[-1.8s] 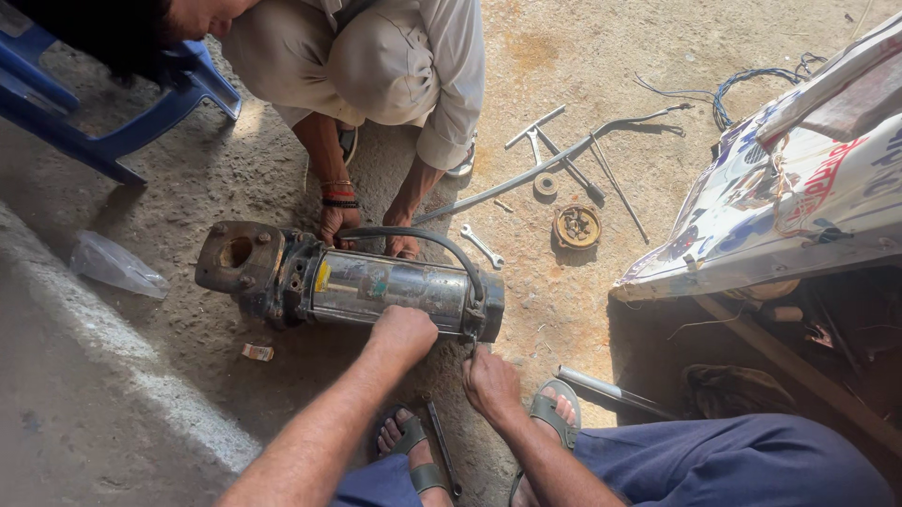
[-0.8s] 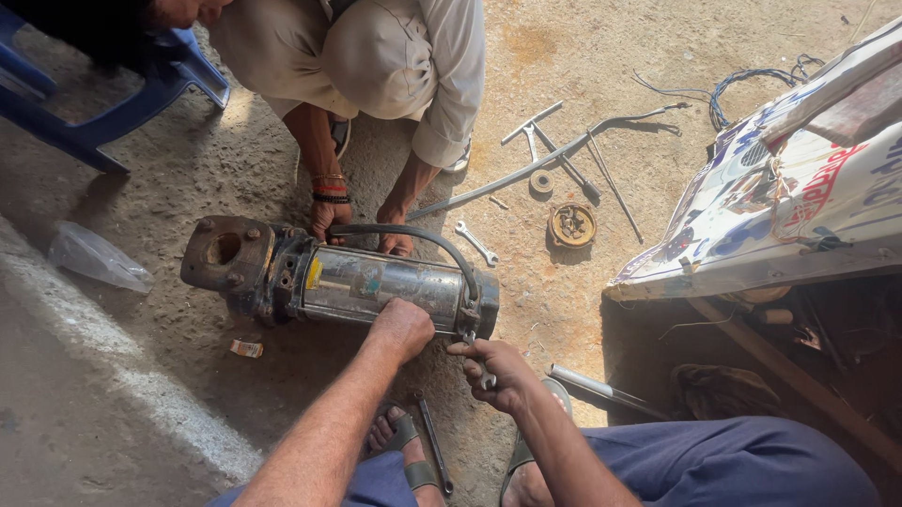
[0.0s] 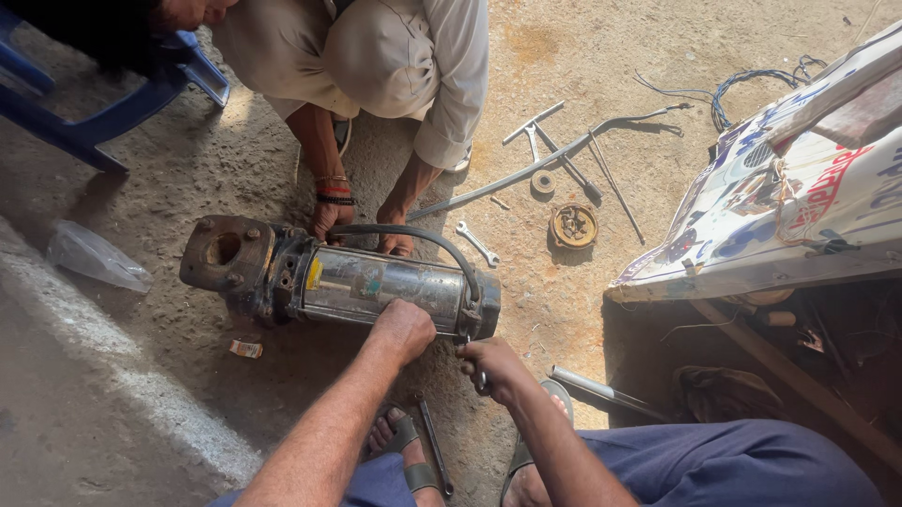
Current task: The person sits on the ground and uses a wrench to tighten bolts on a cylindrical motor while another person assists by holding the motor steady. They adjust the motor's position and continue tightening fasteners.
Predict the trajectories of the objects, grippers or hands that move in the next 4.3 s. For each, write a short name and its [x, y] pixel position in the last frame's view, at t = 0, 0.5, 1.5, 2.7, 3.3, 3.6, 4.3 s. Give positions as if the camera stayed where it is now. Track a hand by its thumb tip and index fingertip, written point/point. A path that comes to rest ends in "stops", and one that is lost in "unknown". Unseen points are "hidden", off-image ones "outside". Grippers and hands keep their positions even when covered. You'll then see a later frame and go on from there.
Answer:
right hand: [446, 332]/[442, 346] [446, 349]/[453, 331] [448, 340]/[453, 320] [455, 355]/[454, 345] [451, 341]/[439, 340] [469, 360]/[452, 349] [447, 337]/[441, 344]

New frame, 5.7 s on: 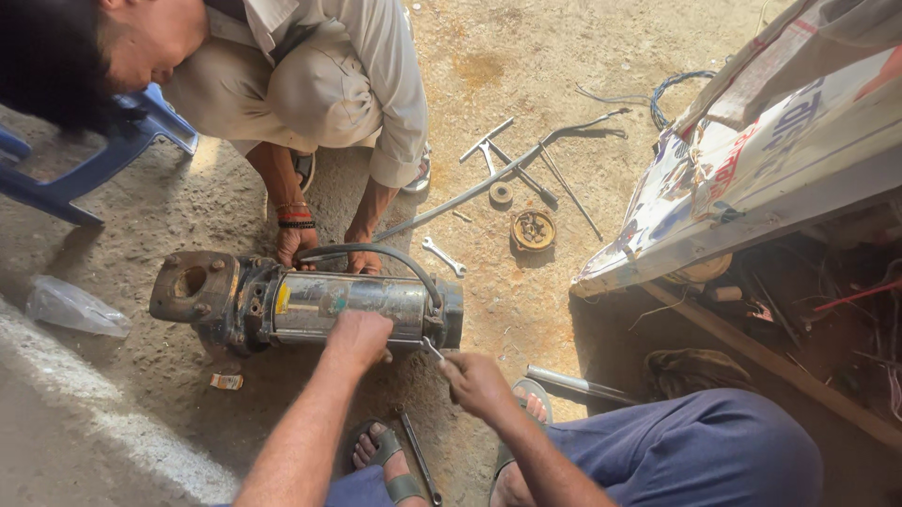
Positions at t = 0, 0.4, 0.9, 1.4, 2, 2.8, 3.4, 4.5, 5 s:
small steel wrench: [438, 355] [474, 352] [446, 388] [449, 404] stops
left hand: [392, 342]/[384, 331] [391, 268]/[398, 254] [399, 272]/[407, 270] [388, 274]/[399, 270] [264, 259]/[264, 255] [284, 249]/[273, 252] [280, 260]/[267, 257] [277, 274]/[276, 260] [280, 271]/[272, 256]
right hand: [440, 354]/[438, 361] [466, 350]/[466, 347] [444, 394]/[441, 384] [454, 414]/[461, 394] [357, 278]/[360, 268] [365, 273]/[369, 278] stops

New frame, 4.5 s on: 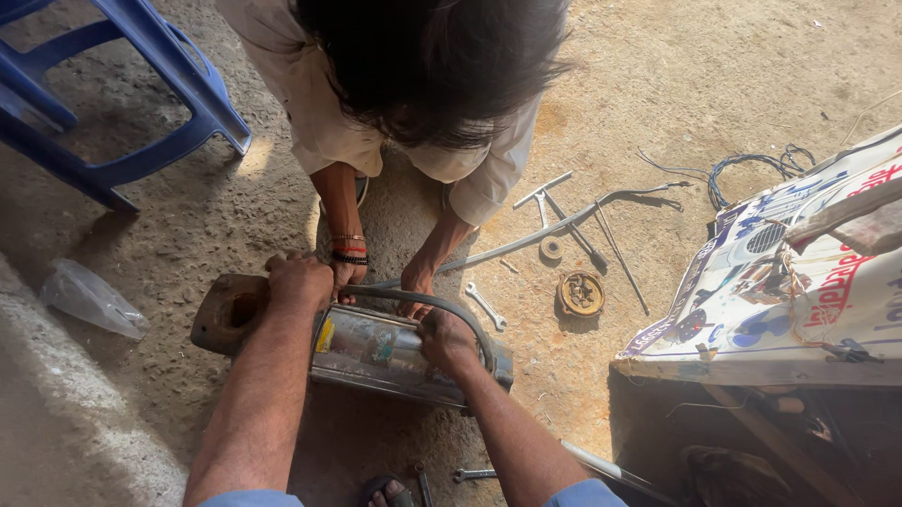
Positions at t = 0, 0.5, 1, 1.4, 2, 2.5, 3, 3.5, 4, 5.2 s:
left hand: [322, 305]/[321, 288] [326, 303]/[318, 283] [332, 285]/[338, 287] [333, 278]/[338, 280] [321, 299]/[350, 278] [326, 291]/[332, 289] [325, 291]/[337, 289] [332, 282]/[340, 283] [332, 289]/[336, 285] [323, 285]/[343, 271]

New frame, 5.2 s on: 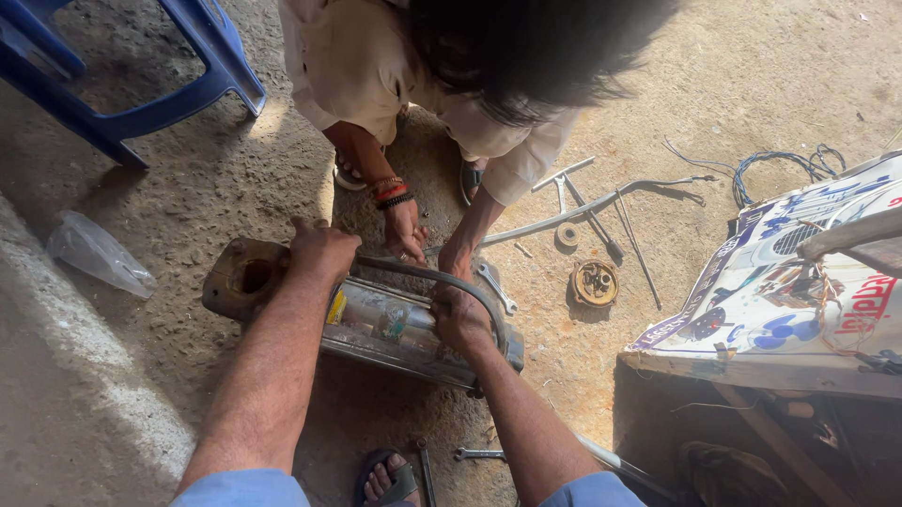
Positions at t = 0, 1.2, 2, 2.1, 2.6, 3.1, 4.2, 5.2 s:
round brass dish-shaped part: [593, 283] [593, 283] [593, 283] [593, 283] [593, 283] [594, 283] [580, 279] [606, 312]
left hand: [337, 255]/[357, 243] [337, 270]/[353, 264] [354, 263]/[353, 253] [350, 266]/[350, 256] [329, 255]/[313, 222] [325, 264]/[316, 241] [323, 262]/[312, 239] [317, 267]/[307, 249]
right hand: [428, 296]/[429, 288] [440, 302]/[438, 285] [440, 306]/[442, 292] [437, 310]/[439, 296] [608, 294]/[612, 299] [600, 287]/[599, 288] [583, 292]/[593, 290] [570, 299]/[563, 270]

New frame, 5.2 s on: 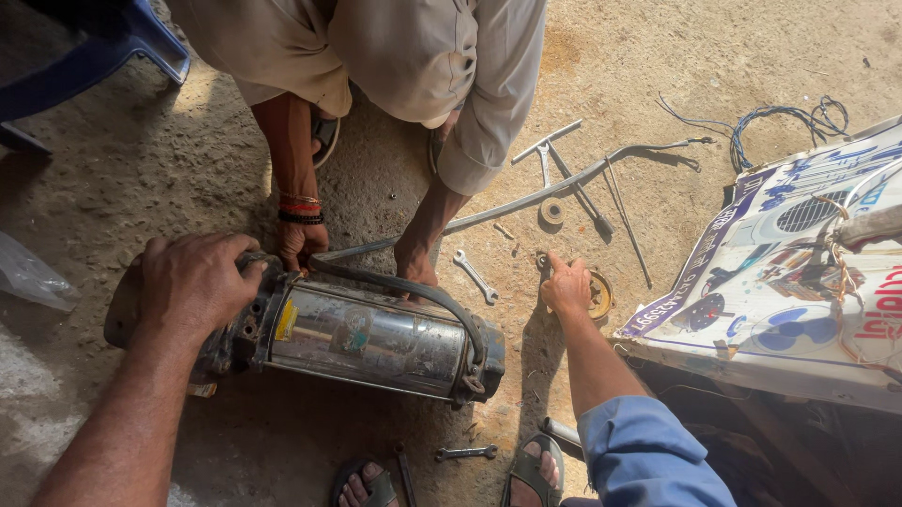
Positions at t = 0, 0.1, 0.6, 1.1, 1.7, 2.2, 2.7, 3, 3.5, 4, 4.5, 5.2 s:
small metal nut: hidden hidden hidden hidden hidden hidden [527, 284] [507, 316] [481, 324] stops
left hand: [261, 268]/[247, 246] [260, 268]/[247, 246] [260, 268]/[248, 249] [256, 266]/[246, 244] [256, 265]/[247, 245] [257, 261]/[249, 245] [242, 247]/[246, 237] [363, 290]/[349, 296] [461, 312]/[454, 308] stops
right hand: [554, 279]/[546, 247] [554, 284]/[540, 256] [541, 263]/[542, 253] [546, 267]/[542, 265] [543, 274]/[537, 276] [544, 272]/[541, 276] [520, 278]/[521, 269] [497, 311]/[498, 302] [475, 322]/[474, 314] [476, 315]/[472, 305] stops

